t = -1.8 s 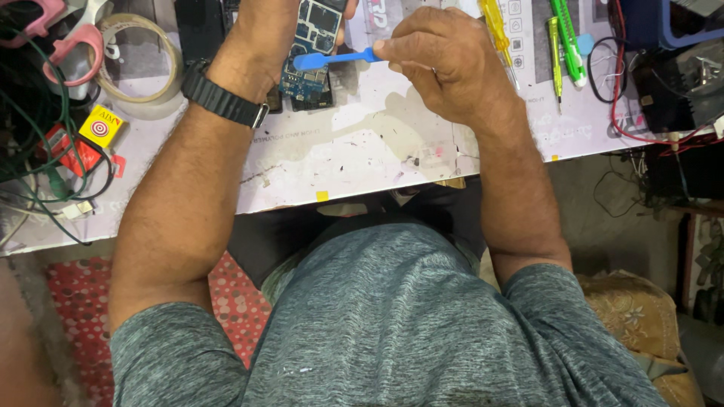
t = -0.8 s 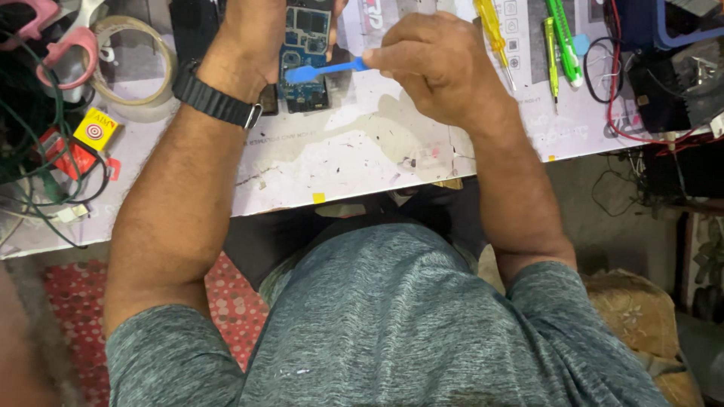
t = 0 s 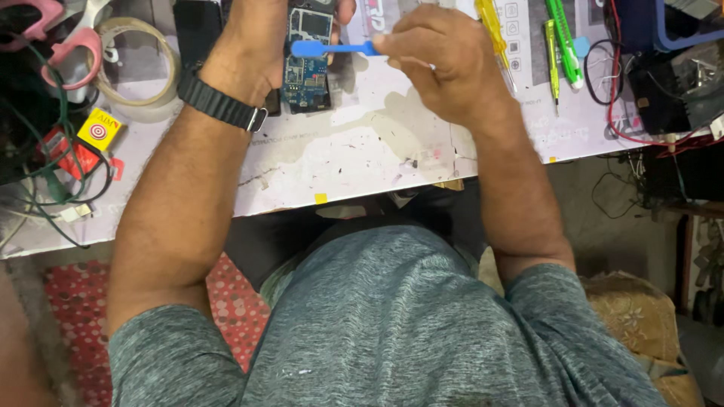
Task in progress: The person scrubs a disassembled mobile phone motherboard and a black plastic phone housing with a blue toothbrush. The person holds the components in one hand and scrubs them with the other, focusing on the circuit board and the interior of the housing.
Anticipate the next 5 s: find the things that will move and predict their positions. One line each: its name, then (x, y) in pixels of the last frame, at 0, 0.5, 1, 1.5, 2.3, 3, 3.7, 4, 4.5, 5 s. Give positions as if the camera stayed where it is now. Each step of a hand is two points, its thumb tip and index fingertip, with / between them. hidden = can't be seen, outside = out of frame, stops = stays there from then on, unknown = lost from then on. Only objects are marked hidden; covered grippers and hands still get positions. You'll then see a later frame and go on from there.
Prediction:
blue toothbrush: (370, 47) (382, 44) (370, 45) (376, 43) (387, 43) (357, 63) (375, 59) (360, 71) (362, 65) (380, 61)
left hand: outside outside/(334, 0) outside outside outside outside outside/(325, 7) outside/(322, 4) outside/(314, 4) outside/(315, 2)
right hand: (393, 53)/(385, 45) (399, 52)/(395, 40) (391, 50)/(383, 43) (394, 50)/(383, 35) (406, 47)/(397, 38) (382, 64)/(369, 57) (398, 60)/(388, 54) (379, 71)/(373, 68) (390, 65)/(385, 64) (394, 56)/(395, 59)

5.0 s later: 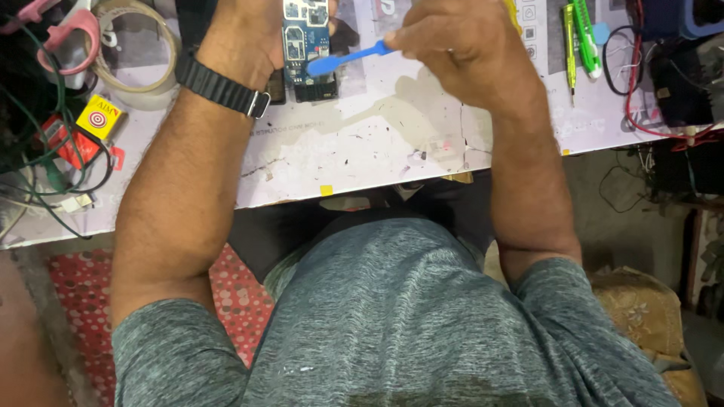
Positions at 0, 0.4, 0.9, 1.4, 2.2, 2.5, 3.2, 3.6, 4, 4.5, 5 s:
blue toothbrush: (384, 47) (390, 44) (374, 50) (375, 26) (391, 13) (401, 11) (390, 25) (397, 7) (409, 1) (376, 8) outside
blue phone motherboard: (307, 25) (306, 26) (308, 28) outside (311, 0) (314, 1) (314, 17) (315, 16) (314, 14) (313, 17) (311, 5)
right hand: (398, 42)/(399, 45) (410, 37)/(411, 41) (404, 37)/(406, 42) (398, 19)/(395, 9) (406, 18)/(402, 5) (409, 20)/(405, 9) (412, 16)/(411, 15) (424, 3)/outside (424, 2)/outside (406, 14)/(400, 3) outside

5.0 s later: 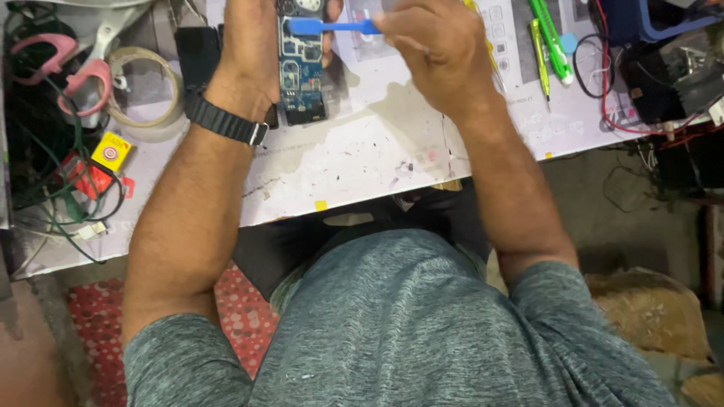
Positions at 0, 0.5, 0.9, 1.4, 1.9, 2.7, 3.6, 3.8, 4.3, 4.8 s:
blue toothbrush: (369, 26) (390, 28) (362, 30) (356, 51) (367, 26) (377, 30) (363, 62) (359, 73) (348, 68) (360, 63)
left hand: outside outside/(335, 2) outside outside outside outside outside/(315, 6) outside/(315, 6) outside/(325, 3) outside/(325, 10)
right hand: (389, 29)/(386, 23) (397, 31)/(394, 21) (385, 42)/(380, 29) (371, 55)/(369, 43) (383, 37)/(380, 22) (400, 33)/(396, 21) (384, 61)/(383, 55) (381, 70)/(378, 64) (370, 65)/(366, 55) (378, 59)/(376, 56)

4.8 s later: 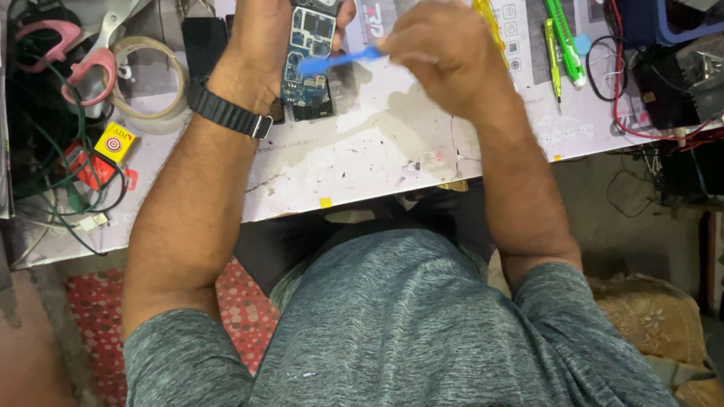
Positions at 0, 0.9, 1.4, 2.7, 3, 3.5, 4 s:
blue toothbrush: (372, 53) (354, 66) (359, 56) (375, 75) (373, 71) (357, 103) (370, 90)
left hand: outside outside/(350, 9) outside/(329, 8) outside/(333, 17) outside/(333, 12) outside/(327, 13) outside/(328, 4)
right hand: (391, 50)/(390, 47) (383, 53)/(379, 54) (387, 53)/(377, 55) (407, 79)/(402, 73) (400, 78)/(392, 68) (380, 100)/(370, 91) (392, 87)/(385, 79)

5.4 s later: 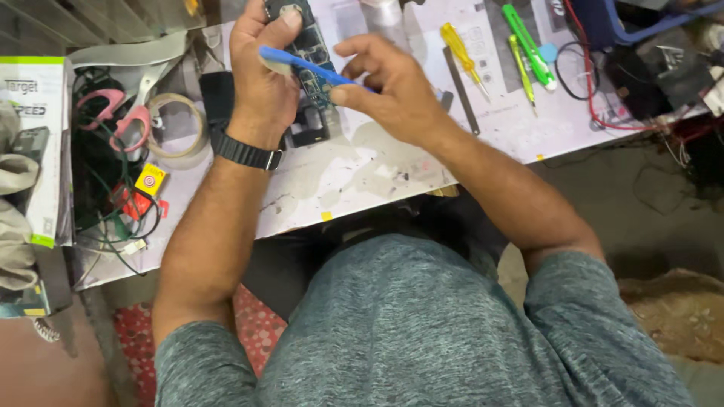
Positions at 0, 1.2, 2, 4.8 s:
blue toothbrush: (334, 77) (359, 96) (506, 39) (466, 70)
blue phone motherboard: (305, 51) (285, 108) (328, 92) hidden
black plastic phone housing frame: (309, 121) hidden hidden (295, 108)
left hand: (289, 26)/(292, 11) (231, 51)/(338, 65) (329, 56)/(336, 52) (261, 69)/(285, 69)
right hand: (339, 95)/(341, 59) (366, 100)/(361, 76) (469, 29)/(472, 25) (307, 154)/(279, 63)

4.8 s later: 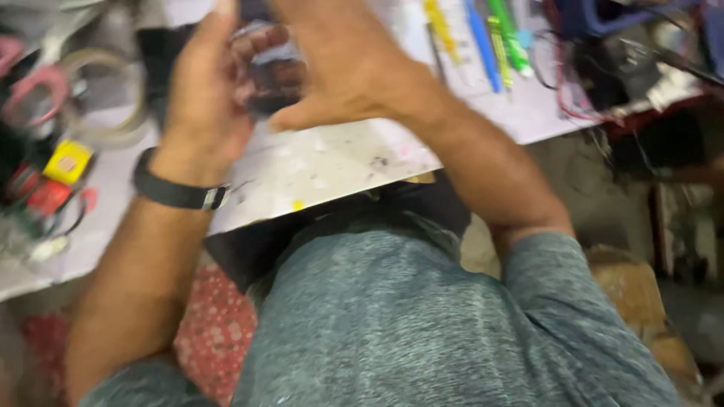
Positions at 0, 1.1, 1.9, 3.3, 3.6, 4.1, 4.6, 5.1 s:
blue toothbrush: (481, 40) (424, 50) (410, 28) (402, 8) (379, 20) (371, 31) (357, 59) (356, 48)
black plastic phone housing frame: (271, 68) (317, 97) (317, 75) (313, 77) (313, 81) (311, 88) stops
left hand: (225, 9)/(257, 15) (319, 119)/(353, 40) (334, 94)/(357, 15) (329, 100)/(349, 16) (329, 104)/(348, 24) (329, 108)/(351, 26) (325, 116)/(348, 36) (325, 108)/(346, 33)
right hand: (282, 127)/(250, 5) (430, 61)/(425, 33) (423, 43)/(396, 18) (411, 25)/outside (398, 31)/(372, 8) (392, 36)/(363, 13) (381, 51)/(350, 37) (379, 53)/(356, 40)

